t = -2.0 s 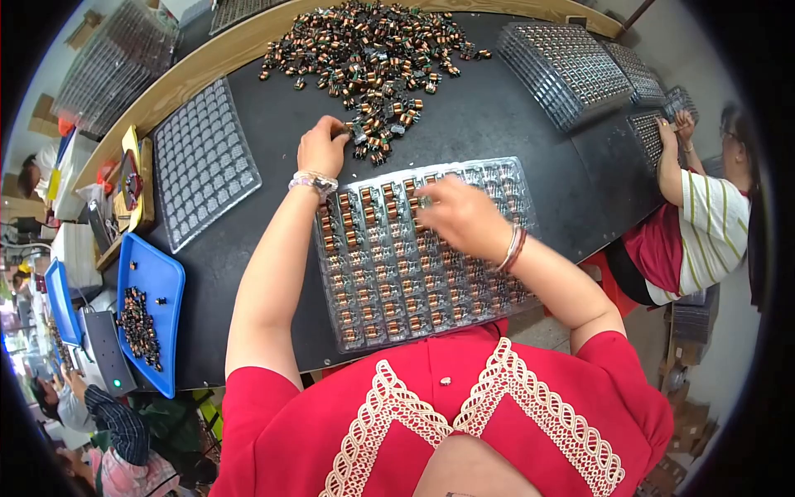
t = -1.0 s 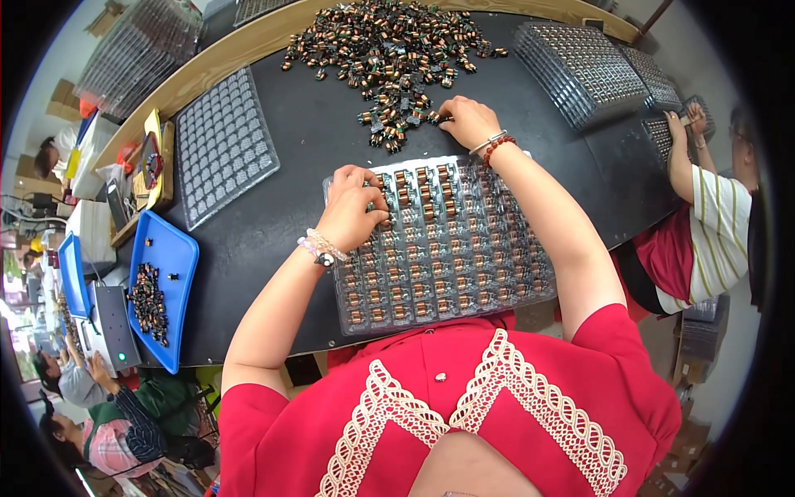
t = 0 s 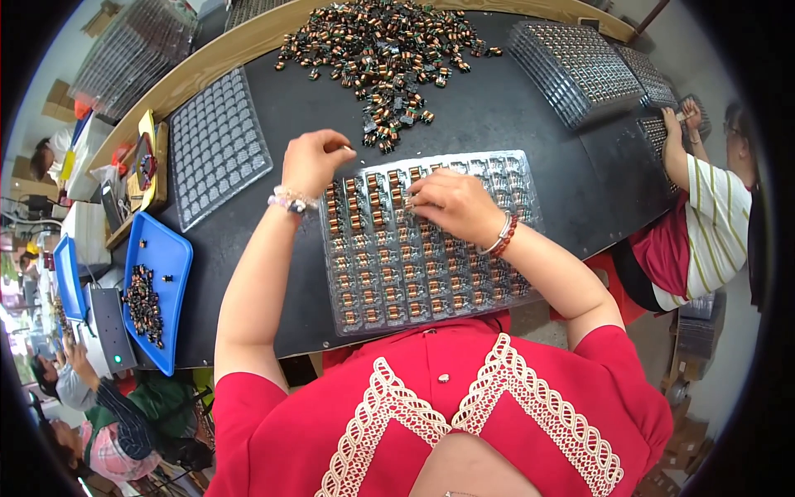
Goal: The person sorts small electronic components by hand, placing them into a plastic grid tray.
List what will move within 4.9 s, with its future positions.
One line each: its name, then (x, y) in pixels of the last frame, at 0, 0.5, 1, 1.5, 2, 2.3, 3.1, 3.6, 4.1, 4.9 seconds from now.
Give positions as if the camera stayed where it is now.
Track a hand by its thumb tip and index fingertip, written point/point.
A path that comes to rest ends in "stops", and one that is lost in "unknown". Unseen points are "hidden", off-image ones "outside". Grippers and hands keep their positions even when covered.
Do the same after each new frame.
copper coil component: (410, 199) (426, 198) (421, 206) (440, 209) (445, 222) (448, 222) (424, 216) (424, 216) hidden hidden
copper coil component: (349, 148) (393, 207) (392, 208) (387, 220) stops
copper coil component: hidden hidden hidden (360, 128) (353, 145) (360, 146) (337, 239) (339, 240) hidden hidden
copper coil component: hidden hidden hidden hidden hidden (426, 116) (430, 118) (436, 123) (443, 192) (426, 217)
copper coil component: hidden hidden hidden hidden hidden hidden hidden hidden (371, 119) (338, 139)
left hand: (347, 154)/(343, 145) (400, 212)/(393, 204) (399, 211)/(394, 207) (367, 137)/(351, 119) (356, 149)/(352, 141) (359, 153)/(355, 144) (340, 248)/(336, 233) (339, 246)/(335, 240) (372, 127)/(367, 114) (327, 117)/(347, 129)
right hand: (417, 211)/(422, 204) (428, 192)/(433, 188) (432, 209)/(429, 200) (445, 218)/(441, 201) (450, 234)/(448, 220) (455, 234)/(453, 218) (438, 127)/(432, 119) (436, 125)/(441, 122) (440, 202)/(441, 190) (429, 229)/(430, 220)

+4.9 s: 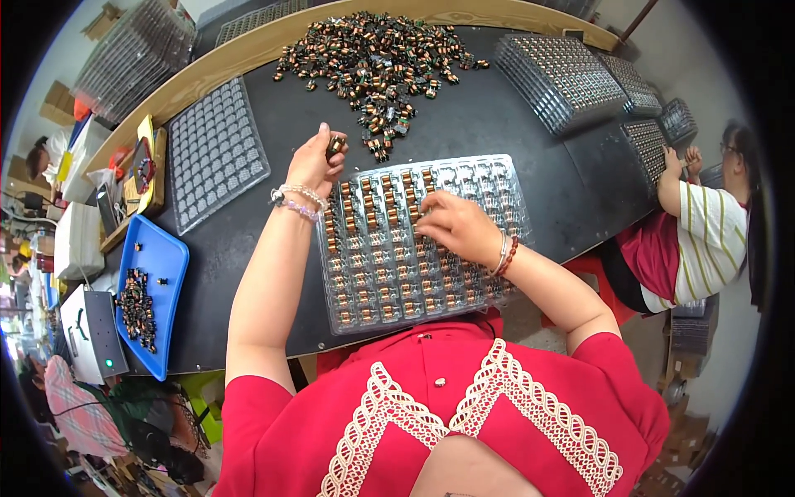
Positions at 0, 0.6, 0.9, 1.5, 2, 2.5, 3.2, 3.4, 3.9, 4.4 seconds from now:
copper coil component: (334, 147) (344, 217) (354, 241) (356, 243) (360, 241) (355, 241) (354, 241) (354, 241) hidden hidden
copper coil component: hidden (392, 140) (405, 201) (410, 203) (409, 204) (410, 205) (397, 231) (400, 233) stops
copper coil component: hidden hidden (372, 144) (372, 144) (372, 144) (372, 144) (357, 148) (357, 180) (373, 237) (377, 242)
left hand: (325, 125)/(343, 137) (341, 224)/(342, 214) (352, 246)/(356, 240) (354, 253)/(356, 246) (355, 256)/(359, 243) (355, 255)/(352, 248) (359, 159)/(361, 142) (358, 194)/(355, 178) (372, 246)/(369, 233) (362, 140)/(355, 135)
right hand: (422, 232)/(423, 223) (392, 145)/(394, 138) (413, 200)/(405, 193) (416, 212)/(413, 201) (415, 211)/(415, 201) (414, 211)/(415, 202) (402, 239)/(397, 228) (409, 240)/(402, 228) (404, 244)/(400, 226) (390, 166)/(401, 160)

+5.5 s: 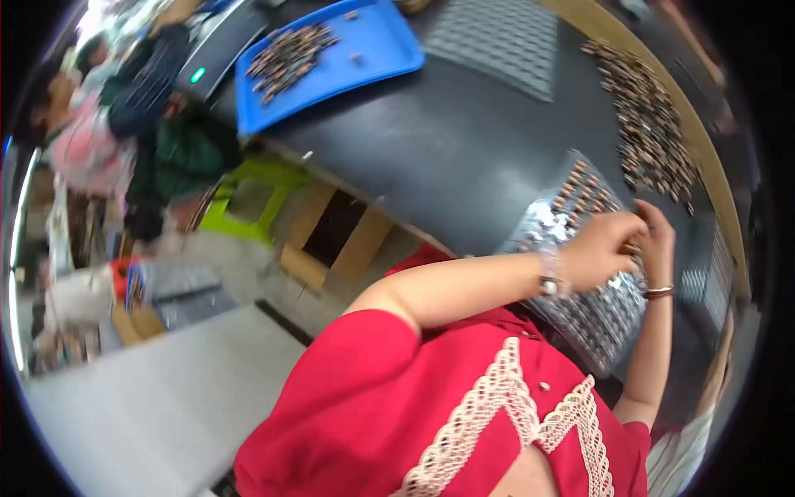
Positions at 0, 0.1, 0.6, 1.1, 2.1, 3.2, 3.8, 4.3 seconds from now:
copper coil component: hidden hidden (612, 235) (618, 262) hidden hidden hidden hidden
copper coil component: hidden hidden hidden hidden hidden (595, 192) (556, 227) (553, 231)
copper coil component: hidden hidden hidden hidden hidden (617, 233) (604, 243) (612, 236)
left hand: (634, 268)/(640, 241) (603, 242)/(609, 217) (530, 211)/(547, 198) (529, 211)/(540, 202) (593, 160)/(598, 154) (582, 187)/(584, 182) (547, 221)/(550, 217) (606, 171)/(608, 163)
right hand: (634, 220)/(637, 203) (616, 240)/(619, 228) (603, 248)/(610, 245) (607, 266)/(617, 261) (622, 257)/(627, 250) (615, 234)/(618, 226) (601, 245)/(604, 232) (614, 244)/(615, 236)

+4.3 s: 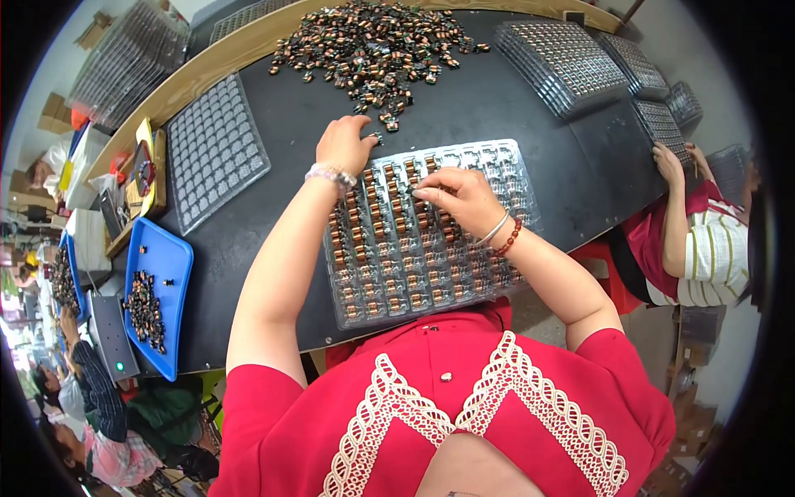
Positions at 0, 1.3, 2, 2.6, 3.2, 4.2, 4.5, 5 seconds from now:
copper coil component: (416, 190) (428, 201) (433, 206) (424, 242) (423, 226) hidden hidden hidden
copper coil component: (376, 138) (419, 186) (394, 220) (409, 252) hidden hidden hidden hidden
copper coil component: hidden hidden hidden hidden hidden (334, 217) (338, 259) (344, 275)
left hand: (370, 139)/(367, 129) (413, 191)/(418, 174) (392, 241)/(399, 217) (399, 251)/(408, 245) (371, 165)/(374, 159) (338, 225)/(333, 213) (334, 260)/(331, 252) (336, 261)/(331, 256)
right hand: (423, 194)/(420, 184) (429, 206)/(436, 194) (438, 215)/(436, 198) (433, 247)/(429, 238) (439, 232)/(433, 228) (424, 205)/(413, 200) (427, 213)/(421, 202) (429, 206)/(424, 196)

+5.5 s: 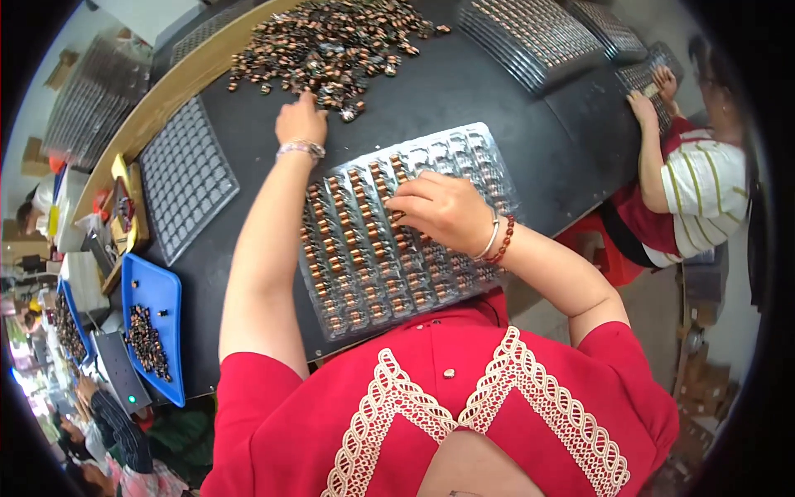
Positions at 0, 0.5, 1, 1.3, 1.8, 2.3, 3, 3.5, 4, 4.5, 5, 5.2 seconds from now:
copper coil component: (395, 211) (430, 253) (428, 247) (428, 247) hidden hidden hidden hidden hidden hidden hidden hidden
copper coil component: (313, 99) (326, 128) (303, 203) (311, 216) (348, 282) (345, 278) hidden hidden hidden hidden hidden hidden
copper coil component: hidden hidden hidden (363, 102) (394, 177) (383, 182) (382, 187) (390, 264) (386, 262) hidden hidden hidden
left hand: (323, 114)/(311, 100) (324, 133)/(324, 123) (306, 207)/(302, 198) (309, 226)/(304, 216) (346, 288)/(345, 281) (345, 287)/(343, 282) (373, 195)/(379, 184) (385, 265)/(385, 257) (387, 274)/(384, 268) (393, 286)/(399, 274) (374, 263)/(388, 238) (307, 107)/(287, 80)
right hand: (410, 219)/(398, 205) (435, 259)/(431, 246) (410, 159)/(403, 146) (369, 107)/(361, 98) (396, 181)/(399, 168) (420, 217)/(403, 200) (421, 253)/(416, 240) (419, 271)/(424, 263) (419, 274)/(424, 265) (427, 276)/(422, 268) (419, 252)/(410, 240) (375, 104)/(364, 60)

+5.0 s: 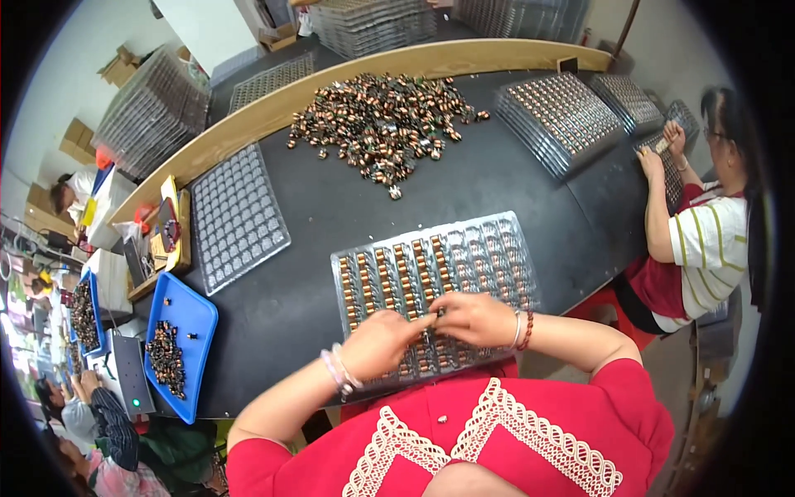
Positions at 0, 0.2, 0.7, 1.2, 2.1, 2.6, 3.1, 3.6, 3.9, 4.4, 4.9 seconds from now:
handful of copper coil components: hidden (376, 128) (375, 119) (375, 171) (399, 268) (393, 260) stops
copper coil component: hidden hidden hidden hidden hidden (370, 267) (365, 300) (394, 339) (395, 334) (395, 343) (395, 343)
copper coil component: hidden hidden hidden hidden hidden (425, 293) (427, 297) (428, 299) (428, 299) (463, 341) hidden
left hand: (404, 331)/(420, 311) (357, 183)/(341, 153) (367, 114)/(344, 112) (372, 177)/(363, 164) (379, 293)/(386, 251) (368, 273)/(368, 260) (361, 304)/(360, 293) (392, 339)/(390, 332) (388, 331)/(385, 323) (367, 294)/(361, 276) (350, 303)/(348, 293)
right hand: (445, 325)/(438, 314) (418, 189)/(412, 147) (376, 130)/(379, 98) (390, 175)/(389, 162) (425, 291)/(412, 260) (434, 303)/(428, 295) (434, 310)/(430, 305) (434, 310)/(431, 304) (435, 310)/(432, 305) (468, 344)/(465, 335) (454, 333)/(450, 324)

